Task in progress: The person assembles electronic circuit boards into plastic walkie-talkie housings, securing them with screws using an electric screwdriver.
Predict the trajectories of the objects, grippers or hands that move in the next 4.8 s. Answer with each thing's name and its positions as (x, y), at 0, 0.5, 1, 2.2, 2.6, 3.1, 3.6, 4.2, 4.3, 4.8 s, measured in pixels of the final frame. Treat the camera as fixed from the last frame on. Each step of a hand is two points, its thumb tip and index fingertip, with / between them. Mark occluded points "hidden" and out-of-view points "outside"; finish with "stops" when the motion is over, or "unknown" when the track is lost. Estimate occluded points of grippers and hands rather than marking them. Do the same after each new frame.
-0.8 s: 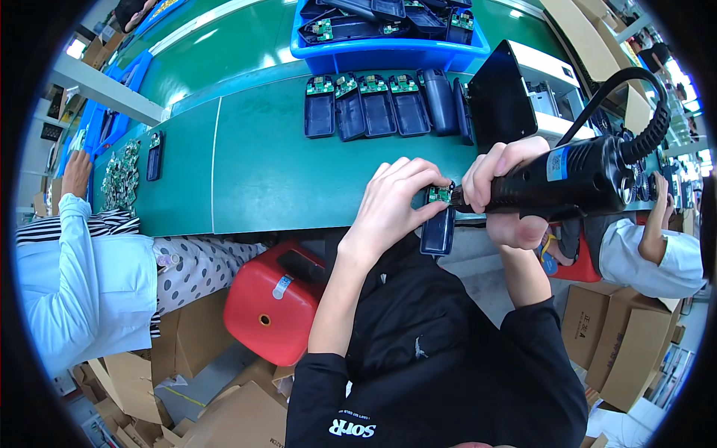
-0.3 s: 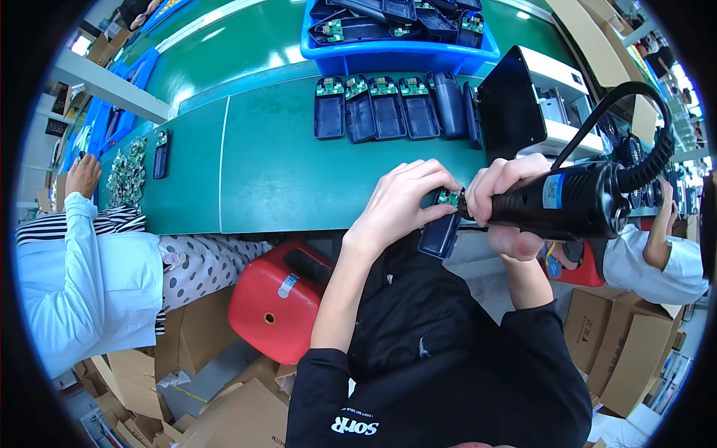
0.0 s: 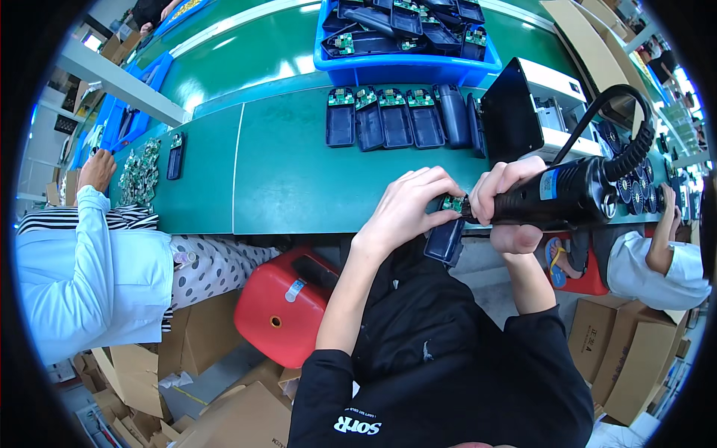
black electric screwdriver: (547, 196) (604, 230) (605, 238) (611, 217) (649, 223) (641, 197) (634, 223) (576, 209) (580, 218) (506, 245)
dark housing with green circuit board: (447, 232) (439, 221) (374, 177) hidden hidden hidden hidden hidden hidden hidden
dark housing with green circuit board: hidden hidden hidden (239, 152) (260, 162) (345, 190) (435, 221) (464, 230) stops
left hand: (453, 217)/(457, 197) (447, 210)/(451, 185) (374, 162)/(367, 138) (235, 140)/(246, 121) (252, 151)/(255, 132) (333, 178)/(335, 156) (426, 208)/(429, 189) (456, 219)/(457, 199) stops
right hand: (532, 250)/(497, 179) (621, 286)/(586, 207) (635, 242)/(604, 219) (637, 217)/(617, 190) (679, 241)/(655, 196) (663, 228)/(637, 166) (656, 265)/(631, 195) (578, 279)/(551, 180) (581, 289)/(556, 190) (479, 273)/(488, 246)

